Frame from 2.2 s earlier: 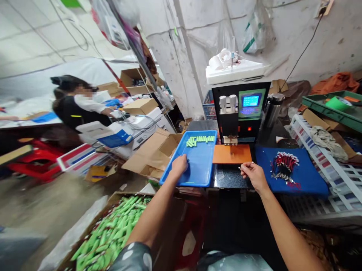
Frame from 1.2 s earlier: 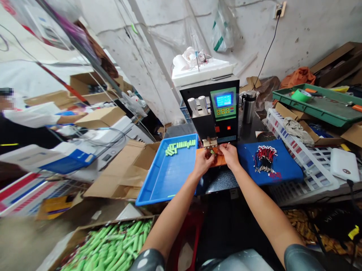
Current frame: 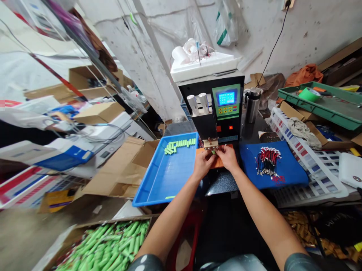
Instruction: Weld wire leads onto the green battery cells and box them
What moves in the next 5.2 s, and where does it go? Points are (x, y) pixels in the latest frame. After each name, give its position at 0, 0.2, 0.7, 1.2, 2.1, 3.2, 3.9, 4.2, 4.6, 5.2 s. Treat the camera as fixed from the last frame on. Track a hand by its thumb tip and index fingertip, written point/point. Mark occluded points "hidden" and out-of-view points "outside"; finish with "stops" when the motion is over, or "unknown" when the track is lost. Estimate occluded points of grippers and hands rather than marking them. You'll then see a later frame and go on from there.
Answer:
green battery cell: (213, 151) (213, 151) (213, 152) (213, 151) (214, 156) (217, 162) (213, 154) stops
red and black wire lead: (217, 150) (216, 150) (216, 150) (216, 150) (220, 155) (223, 170) (219, 156) (217, 153) stops
left hand: (215, 155)/(216, 152) (214, 155)/(216, 152) (215, 155)/(216, 152) (215, 155)/(216, 153) (218, 158)/(217, 159) (223, 168)/(220, 157) (216, 158)/(217, 157) stops
right hand: (216, 149)/(215, 150) (215, 149)/(214, 150) (214, 149)/(215, 150) (214, 149)/(214, 150) (223, 151)/(224, 149) (226, 169)/(226, 170) (219, 152)/(222, 153) (216, 149)/(218, 152) stops

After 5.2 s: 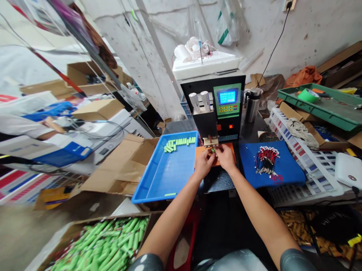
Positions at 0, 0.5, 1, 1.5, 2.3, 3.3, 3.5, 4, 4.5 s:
red and black wire lead: (215, 151) (215, 151) (216, 152) (217, 159) hidden hidden hidden hidden hidden
red and black wire lead: hidden hidden hidden hidden (244, 165) (225, 178) (225, 178) (215, 168) (217, 152)
left hand: (216, 154)/(216, 153) (215, 154)/(216, 152) (216, 154)/(216, 153) (218, 159)/(217, 160) (145, 222)/(140, 213) (225, 176)/(225, 178) (223, 175)/(223, 178) (198, 167)/(206, 167) (177, 145)/(172, 145)
right hand: (215, 148)/(215, 150) (214, 148)/(215, 149) (217, 151)/(217, 151) (255, 157)/(254, 156) (247, 156)/(248, 158) (228, 182)/(229, 175) (224, 181)/(226, 176) (226, 166)/(228, 166) (218, 151)/(220, 152)

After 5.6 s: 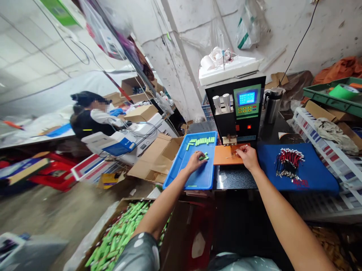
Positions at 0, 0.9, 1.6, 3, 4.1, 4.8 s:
green battery cell: (201, 158) (200, 156) (225, 150) (231, 149) (232, 152) (234, 156)
red and black wire lead: (236, 152) (235, 152) (235, 151) (234, 148) (238, 154) (234, 166)
left hand: (207, 160)/(204, 158) (202, 157)/(203, 156) (226, 153)/(225, 151) (235, 151)/(234, 151) (236, 156)/(233, 156) (239, 160)/(235, 159)
right hand: (237, 149)/(239, 151) (236, 149)/(239, 151) (236, 149)/(238, 152) (233, 149)/(233, 148) (245, 147)/(241, 149) (232, 170)/(234, 174)

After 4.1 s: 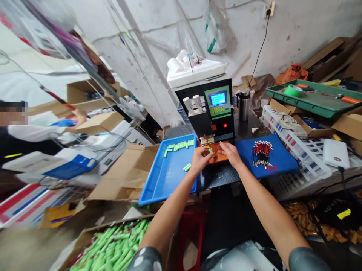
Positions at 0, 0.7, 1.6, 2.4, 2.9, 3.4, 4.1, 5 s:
red and black wire lead: (216, 151) (214, 163) (215, 153) (214, 148) (213, 148) (212, 147) (212, 148) (214, 150)
right hand: (221, 144)/(219, 147) (212, 167)/(214, 171) (216, 151)/(218, 153) unknown

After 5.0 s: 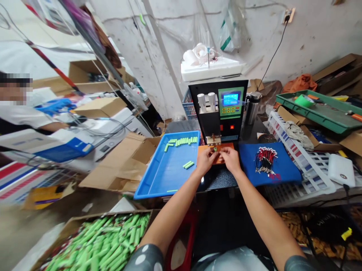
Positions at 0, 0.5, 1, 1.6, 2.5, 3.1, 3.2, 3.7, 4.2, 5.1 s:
green battery cell: (215, 150) (169, 175) hidden hidden hidden hidden hidden hidden hidden hidden
green battery cell: (189, 166) (189, 166) (189, 166) (189, 166) (189, 166) (189, 166) (189, 166) (190, 165) (191, 165) (216, 149)
red and black wire lead: (219, 151) (172, 174) hidden hidden hidden hidden hidden hidden hidden hidden
red and black wire lead: hidden hidden hidden hidden (245, 162) (230, 167) (225, 168) (229, 166) (231, 164) (222, 146)
left hand: (217, 152)/(217, 153) (183, 176)/(184, 169) unknown

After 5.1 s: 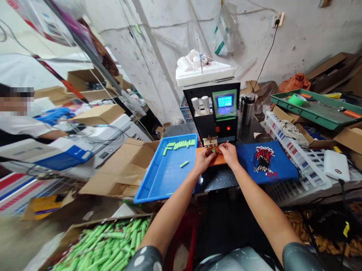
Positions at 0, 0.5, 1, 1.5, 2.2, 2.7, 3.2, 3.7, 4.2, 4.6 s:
green battery cell: (213, 150) (213, 150) (213, 150) (213, 150) (213, 150) (215, 154) (219, 159) (215, 157) (215, 155) (214, 158)
red and black wire lead: (218, 148) (216, 149) (215, 149) (216, 149) (216, 149) (219, 162) (219, 167) (218, 166) (215, 164) (219, 163)
left hand: (216, 154)/(216, 153) (215, 153)/(216, 150) (215, 153)/(216, 150) (215, 153)/(216, 150) (216, 153)/(216, 152) (217, 157)/(217, 155) (220, 161)/(220, 156) (219, 159)/(218, 158) (218, 158)/(217, 157) (215, 156)/(215, 154)
right hand: (218, 145)/(219, 148) (215, 148)/(214, 149) (215, 148)/(214, 149) (215, 148)/(214, 149) (216, 148)/(216, 151) (220, 163)/(221, 162) (215, 170)/(215, 167) (216, 171)/(216, 168) (214, 170)/(216, 172) (221, 162)/(222, 164)

